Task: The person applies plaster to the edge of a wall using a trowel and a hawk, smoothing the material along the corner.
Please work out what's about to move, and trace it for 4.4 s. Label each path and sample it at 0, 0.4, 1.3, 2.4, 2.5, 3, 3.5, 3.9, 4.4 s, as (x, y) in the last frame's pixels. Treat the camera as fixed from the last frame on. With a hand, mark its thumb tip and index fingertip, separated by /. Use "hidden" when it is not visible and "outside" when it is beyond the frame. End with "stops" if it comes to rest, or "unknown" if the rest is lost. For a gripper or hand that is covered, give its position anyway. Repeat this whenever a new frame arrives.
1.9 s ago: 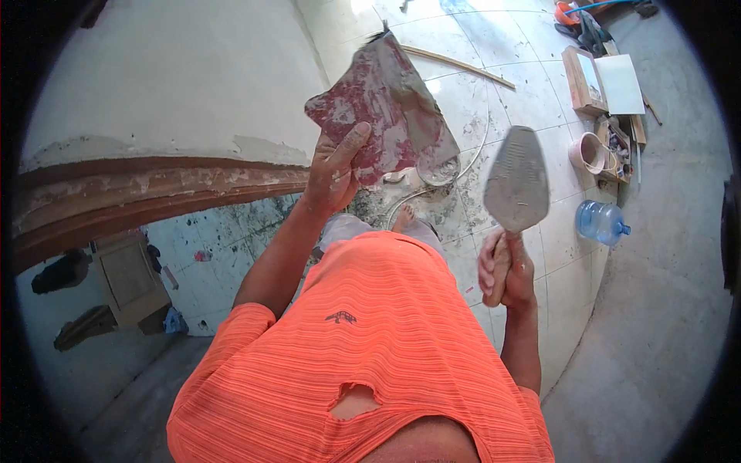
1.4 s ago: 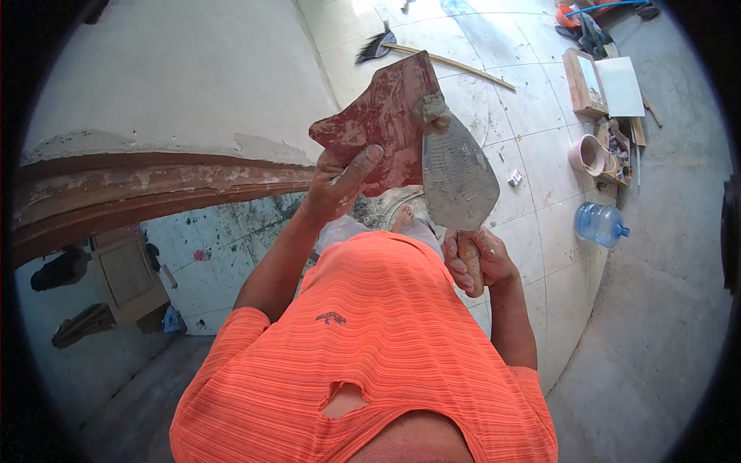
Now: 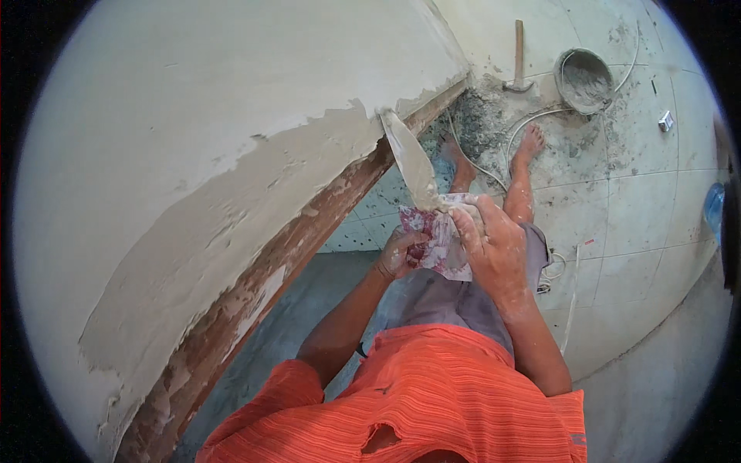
metal trowel with wooden handle: (417, 171) (407, 172) (297, 289) (581, 248) (571, 248) (529, 228) (489, 150) (442, 134) (410, 150)
red broken tile (plaster hawk): (438, 237) (446, 242) (461, 225) (478, 210) (475, 204) (500, 199) (444, 207) (441, 211) (442, 214)
left hand: (424, 234)/(432, 226) (432, 235)/(440, 227) (445, 225)/(446, 223) (458, 220)/(469, 208) (460, 217)/(471, 205) (484, 226)/(503, 187) (435, 229)/(437, 200) (437, 235)/(434, 216) (437, 233)/(435, 213)
right hand: (461, 213)/(466, 204) (456, 214)/(465, 206) (403, 326)/(423, 296) (570, 313)/(575, 289) (564, 305)/(569, 281) (527, 270)/(503, 261) (502, 208)/(504, 194) (477, 169)/(478, 148) (459, 193)/(463, 163)

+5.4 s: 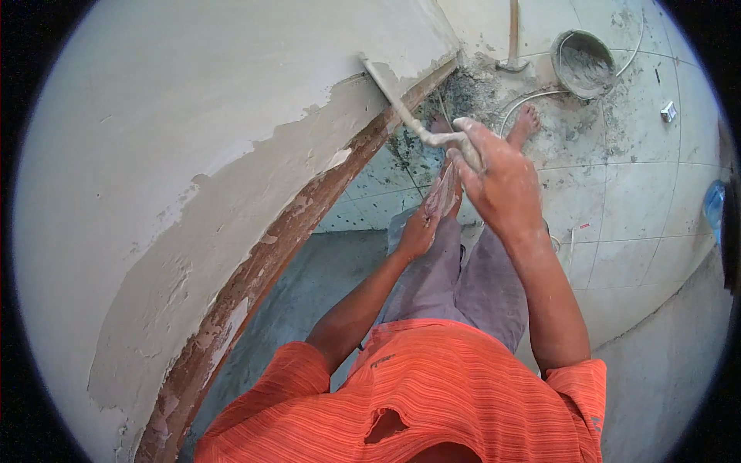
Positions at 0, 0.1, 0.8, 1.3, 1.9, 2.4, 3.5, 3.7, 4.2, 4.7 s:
metal trowel with wooden handle: (403, 112) (395, 123) (374, 166) (428, 206) (392, 211) (397, 225) (470, 255) (452, 253) (482, 302) (479, 369)
red broken tile (plaster hawk): (441, 191) (440, 191) (441, 176) (431, 182) (419, 189) (432, 167) (406, 189) (428, 213) (416, 217) (450, 324)
left hand: (438, 212)/(437, 186) (439, 211)/(437, 187) (438, 211)/(436, 189) (430, 212)/(431, 190) (401, 207)/(408, 191) (420, 207)/(417, 189) (415, 199)/(421, 185) (419, 199)/(424, 190) (394, 209)/(401, 212) (431, 331)/(469, 302)
right hand: (462, 156)/(468, 125) (458, 170)/(465, 135) (456, 232)/(465, 183) (438, 276)/(433, 259) (407, 283)/(407, 262) (421, 304)/(420, 274) (471, 321)/(462, 295) (454, 317)/(436, 299) (454, 354)/(466, 323) (513, 411)/(525, 394)

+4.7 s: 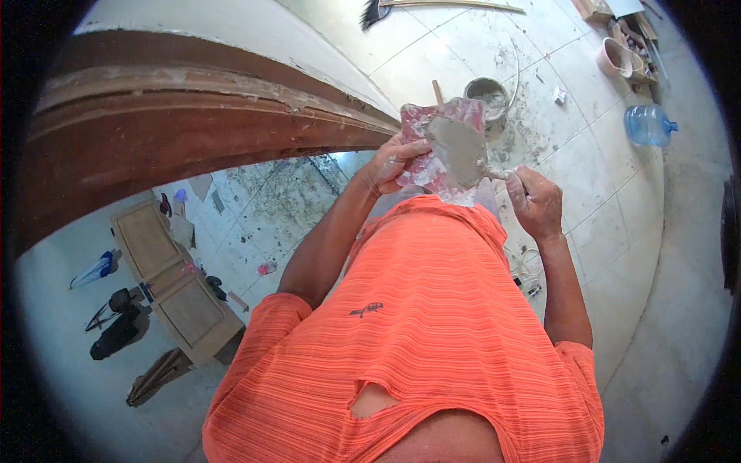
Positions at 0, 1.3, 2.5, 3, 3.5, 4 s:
metal trowel with wooden handle: (465, 156) (422, 95) (403, 87) (397, 83) (390, 78) (374, 61)
red broken tile (plaster hawk): (438, 148) (402, 188) stops
left hand: (428, 141)/(440, 136) (396, 203)/(401, 193) (391, 203)/(396, 194) (391, 201)/(398, 190) (391, 201)/(399, 194) (388, 199)/(396, 186)
right hand: (510, 174)/(517, 182) (464, 104)/(458, 91) (443, 93)/(438, 82) (444, 90)/(437, 77) (442, 84)/(434, 70) (443, 68)/(429, 53)

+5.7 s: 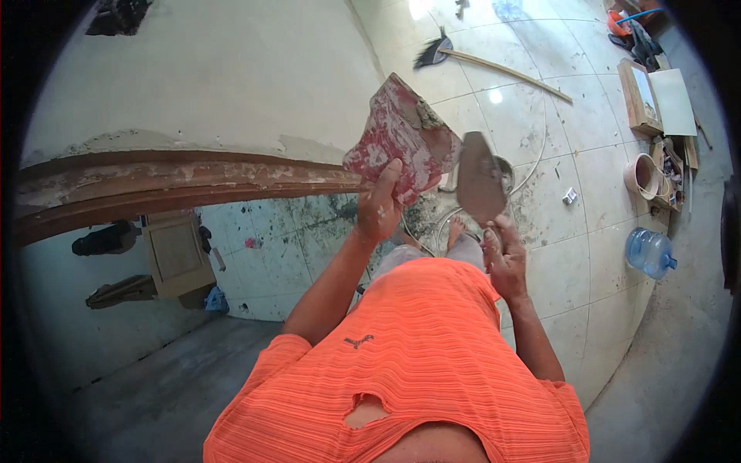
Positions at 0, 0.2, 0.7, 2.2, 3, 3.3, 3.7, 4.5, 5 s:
metal trowel with wooden handle: (482, 191) (458, 172) (462, 175) (374, 182) (367, 180) (395, 174) (359, 178) (354, 179) (430, 191)
red broken tile (plaster hawk): (403, 139) (407, 148) (396, 211) hidden hidden (400, 265) (401, 254) (400, 254) (410, 244)
left hand: (397, 172)/(402, 161) (407, 189)/(408, 160) (392, 226)/(393, 210) (399, 267)/(397, 263) (401, 272)/(398, 265) (398, 267)/(395, 268) (399, 266)/(399, 261) (399, 265)/(397, 267) (404, 246)/(403, 252)
right hand: (490, 236)/(492, 222) (468, 218)/(455, 215) (467, 216)/(457, 208) (403, 208)/(401, 189) (403, 202)/(401, 180) (415, 199)/(416, 179) (398, 209)/(393, 184) (398, 210)/(393, 183) (430, 214)/(429, 214)

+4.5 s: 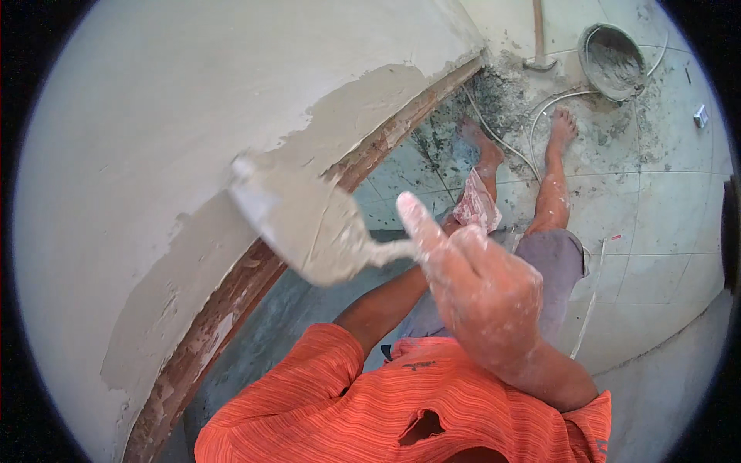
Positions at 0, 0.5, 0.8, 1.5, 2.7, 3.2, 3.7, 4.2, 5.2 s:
metal trowel with wooden handle: (318, 229) (524, 129) (580, 174) (591, 193) (462, 97) (409, 126) (405, 118) (438, 92) (362, 172)
red broken tile (plaster hawk): (477, 205) (491, 193) (512, 177) (536, 125) (478, 211) (480, 209) (481, 208) (483, 206) (488, 190)
left hand: (475, 231)/(473, 223) (481, 201)/(480, 206) (492, 166)/(501, 158) (527, 154)/(529, 144) (474, 221)/(469, 222) (476, 223)/(476, 218) (479, 223)/(477, 220) stops
right hand: (445, 264)/(424, 210) (526, 199)/(523, 178) (593, 200)/(603, 178) (579, 237)/(567, 231) (494, 130)/(499, 115) (465, 169)/(469, 138) (468, 156)/(472, 129) (482, 132)/(487, 110) (448, 202)/(446, 164)

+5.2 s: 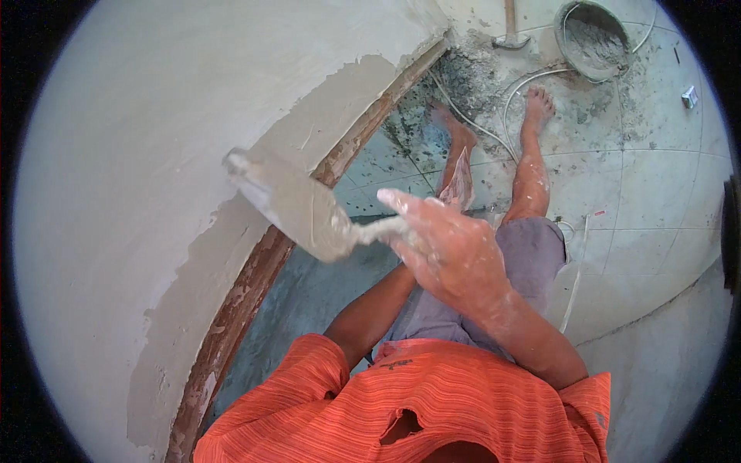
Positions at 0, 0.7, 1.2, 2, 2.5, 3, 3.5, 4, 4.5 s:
metal trowel with wooden handle: (310, 215) (514, 180) (573, 177) (444, 85) (404, 92) (414, 81) (408, 87) (313, 207) (376, 110)
red broken tile (plaster hawk): (460, 183) (470, 177) (498, 121) (453, 192) (454, 196) (459, 190) (455, 197) (459, 183) (446, 201)
left hand: (453, 214)/(453, 212) (452, 163)/(464, 153) (486, 141)/(489, 164) (451, 206)/(447, 197) (452, 206)/(450, 203) (457, 203)/(454, 196) (457, 201)/(457, 193) (453, 206)/(455, 201) (451, 203)/(452, 197)
right hand: (403, 233)/(397, 195) (551, 207)/(555, 193) (551, 223)/(552, 222) (475, 130)/(483, 118) (448, 129)/(458, 120) (452, 116)/(463, 105) (454, 131)/(465, 121) (420, 211)/(422, 202) (443, 146)/(449, 136)

